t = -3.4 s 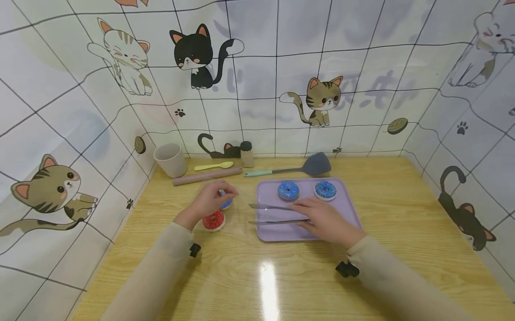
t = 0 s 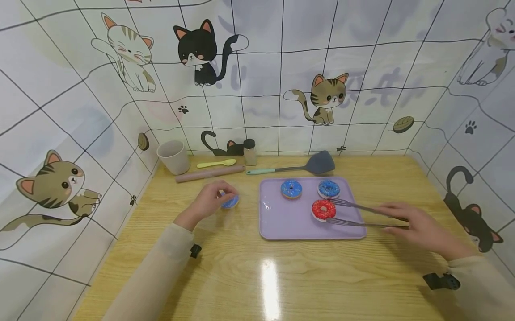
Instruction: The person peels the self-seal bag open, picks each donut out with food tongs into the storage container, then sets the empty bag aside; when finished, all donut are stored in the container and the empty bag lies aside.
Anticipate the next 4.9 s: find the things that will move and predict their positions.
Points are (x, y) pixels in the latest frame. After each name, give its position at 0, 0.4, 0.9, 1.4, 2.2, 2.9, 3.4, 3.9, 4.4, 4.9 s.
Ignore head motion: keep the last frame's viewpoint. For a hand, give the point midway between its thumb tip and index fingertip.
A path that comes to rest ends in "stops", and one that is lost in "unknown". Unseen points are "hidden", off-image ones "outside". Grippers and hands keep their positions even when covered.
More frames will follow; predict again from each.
metal food tongs: (367, 217) (379, 218) (379, 220) (366, 219) (290, 221) (263, 207) (256, 204) (256, 206) (267, 210) (292, 214)
red frosted donut: (323, 210) (335, 210) stops
blue frosted donut: (229, 201) (229, 201) (229, 201) (229, 201) (229, 201) (229, 201) (229, 201) (230, 201) (236, 207) (257, 209)
right hand: (380, 220) (393, 222) (393, 225) (377, 223) (303, 224) (274, 209) (267, 205) (267, 208) (279, 213) (302, 217)

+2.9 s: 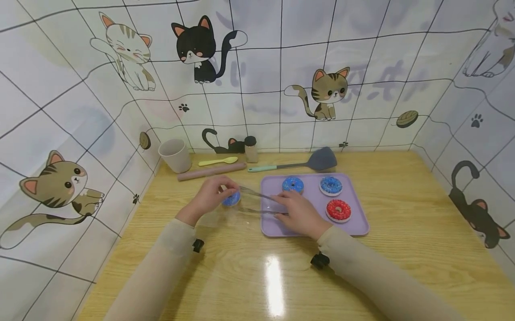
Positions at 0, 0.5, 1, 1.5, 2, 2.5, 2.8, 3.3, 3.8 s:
metal food tongs: (265, 204) (257, 201) (257, 203) (268, 208) (294, 212) (320, 215) (327, 219) (329, 219) (339, 217)
blue frosted donut: (231, 197) (231, 197) (231, 199) (237, 204) (258, 206) (283, 207) (290, 211) stops
clear self-seal bag: (227, 208) (227, 208) (227, 208) (225, 209) (223, 208) (221, 210) (219, 212) stops
left hand: (241, 190) (241, 191) (241, 191) (239, 192) (236, 192) (232, 195) (227, 196) (223, 200) (224, 201)
right hand: (275, 206) (268, 203) (268, 205) (280, 210) (303, 215) (331, 218) (337, 223) (342, 222) (350, 222)

